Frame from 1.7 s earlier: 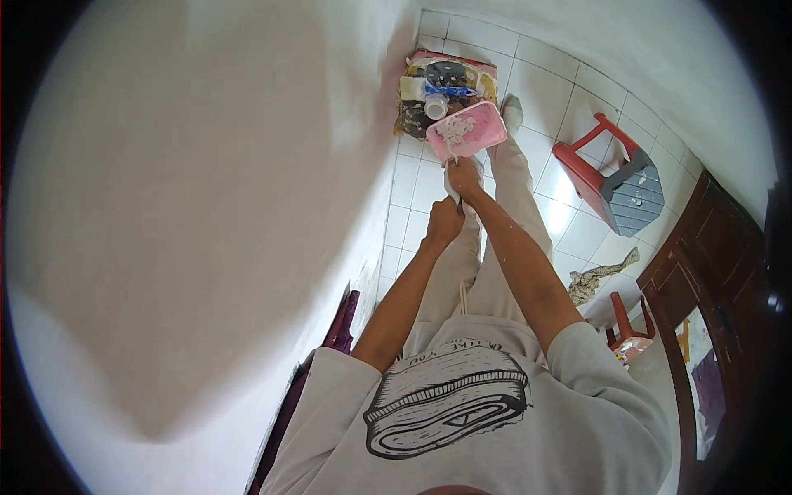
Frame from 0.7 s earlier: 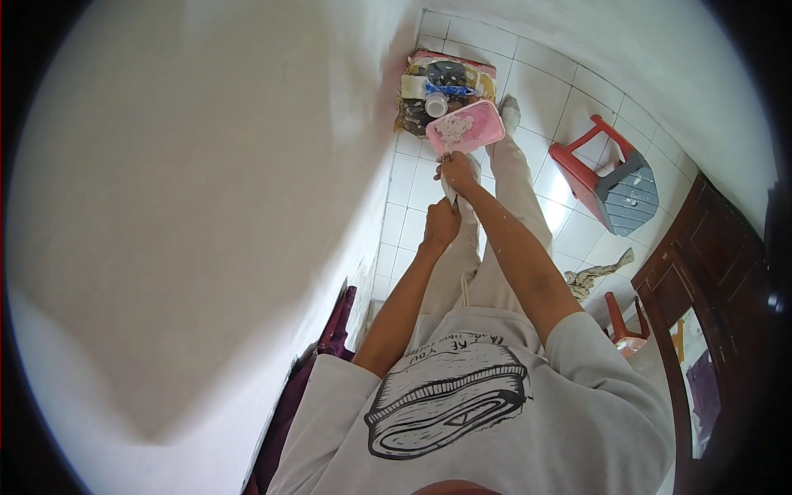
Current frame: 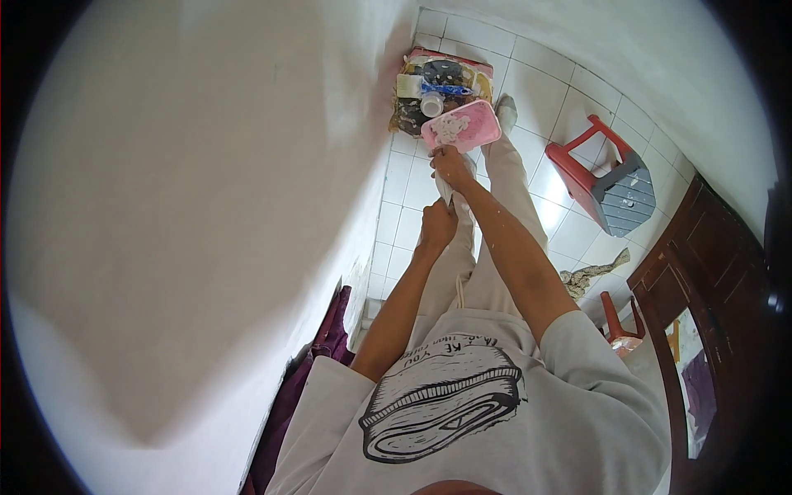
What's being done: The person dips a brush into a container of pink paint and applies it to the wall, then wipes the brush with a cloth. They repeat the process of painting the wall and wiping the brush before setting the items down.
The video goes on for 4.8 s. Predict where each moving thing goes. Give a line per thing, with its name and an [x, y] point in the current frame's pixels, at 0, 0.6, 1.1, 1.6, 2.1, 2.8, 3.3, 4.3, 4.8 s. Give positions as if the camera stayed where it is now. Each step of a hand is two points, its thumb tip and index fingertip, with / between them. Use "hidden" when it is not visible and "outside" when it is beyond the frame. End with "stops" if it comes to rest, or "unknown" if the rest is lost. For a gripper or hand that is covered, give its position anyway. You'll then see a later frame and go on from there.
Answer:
right hand: [433, 158]/[431, 156] [441, 144]/[433, 150] [453, 153]/[442, 149] [445, 152]/[433, 150] [445, 150]/[434, 153] [438, 147]/[432, 152] [436, 144]/[429, 150] [443, 139]/[440, 140] [454, 145]/[450, 147]

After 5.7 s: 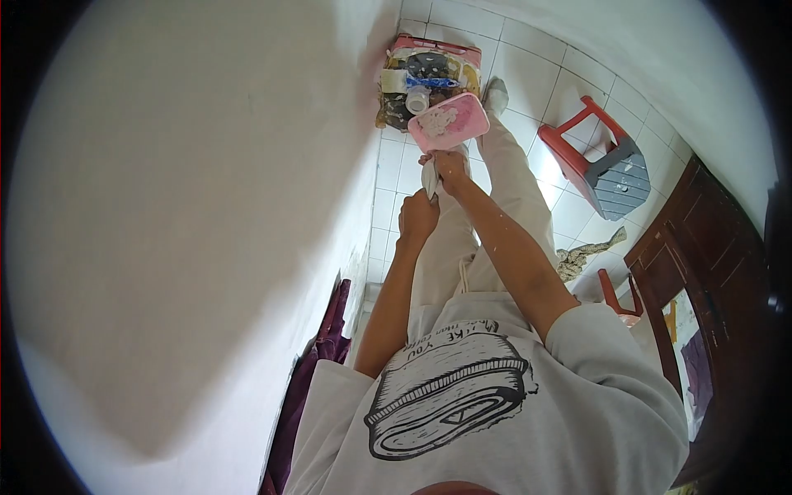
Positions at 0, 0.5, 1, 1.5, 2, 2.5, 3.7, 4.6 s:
crumpled white cloth: [429, 177] [422, 184] [424, 181] [427, 181] [429, 181] [431, 180] [432, 188] [446, 181]
right hand: [431, 150]/[426, 152] [424, 155]/[416, 159] [426, 152]/[417, 150] [429, 148]/[423, 149] [430, 148]/[426, 147] [433, 145]/[430, 144] [427, 149]/[427, 149] [452, 163]/[449, 156]

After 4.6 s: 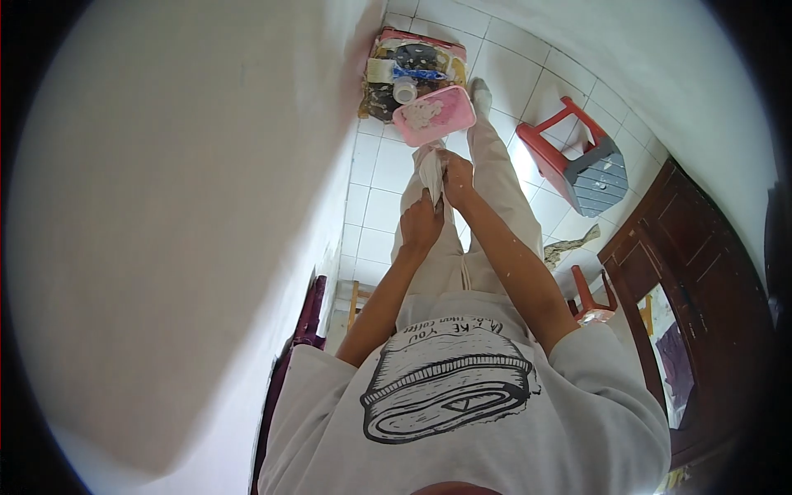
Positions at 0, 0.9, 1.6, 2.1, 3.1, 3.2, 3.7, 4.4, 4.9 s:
crumpled white cloth: [431, 173] [483, 150] [433, 54] [419, 57] stops
blue-handled paintbrush: [400, 72] [400, 72] [400, 72] [400, 72] [400, 72] [400, 72] [398, 73] [481, 98] [465, 112]
left hand: [440, 202]/[428, 196] [499, 174]/[486, 171] [466, 77]/[458, 67] [394, 110]/[399, 105] [403, 122]/[389, 107] [404, 125]/[389, 111] [418, 107]/[389, 97] [400, 129]/[383, 120] [407, 137]/[404, 132]
right hand: [439, 154]/[434, 148] [482, 126]/[478, 125] [428, 46]/[425, 46] [418, 59]/[416, 57] [432, 79]/[434, 69] [433, 79]/[435, 70] [431, 77]/[431, 68] [519, 100]/[513, 94] [492, 133]/[489, 130]

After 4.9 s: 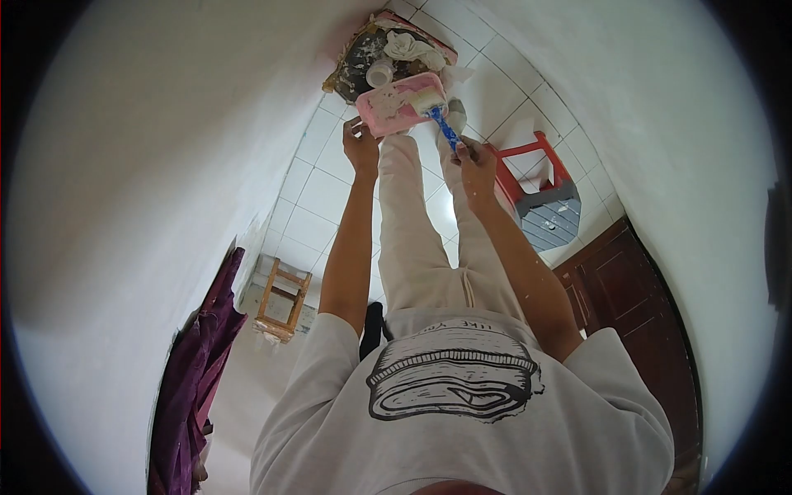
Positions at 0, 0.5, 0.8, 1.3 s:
right hand: [458, 143]/[455, 139] [436, 140]/[434, 131] [438, 136]/[435, 127] [397, 98]/[409, 69]

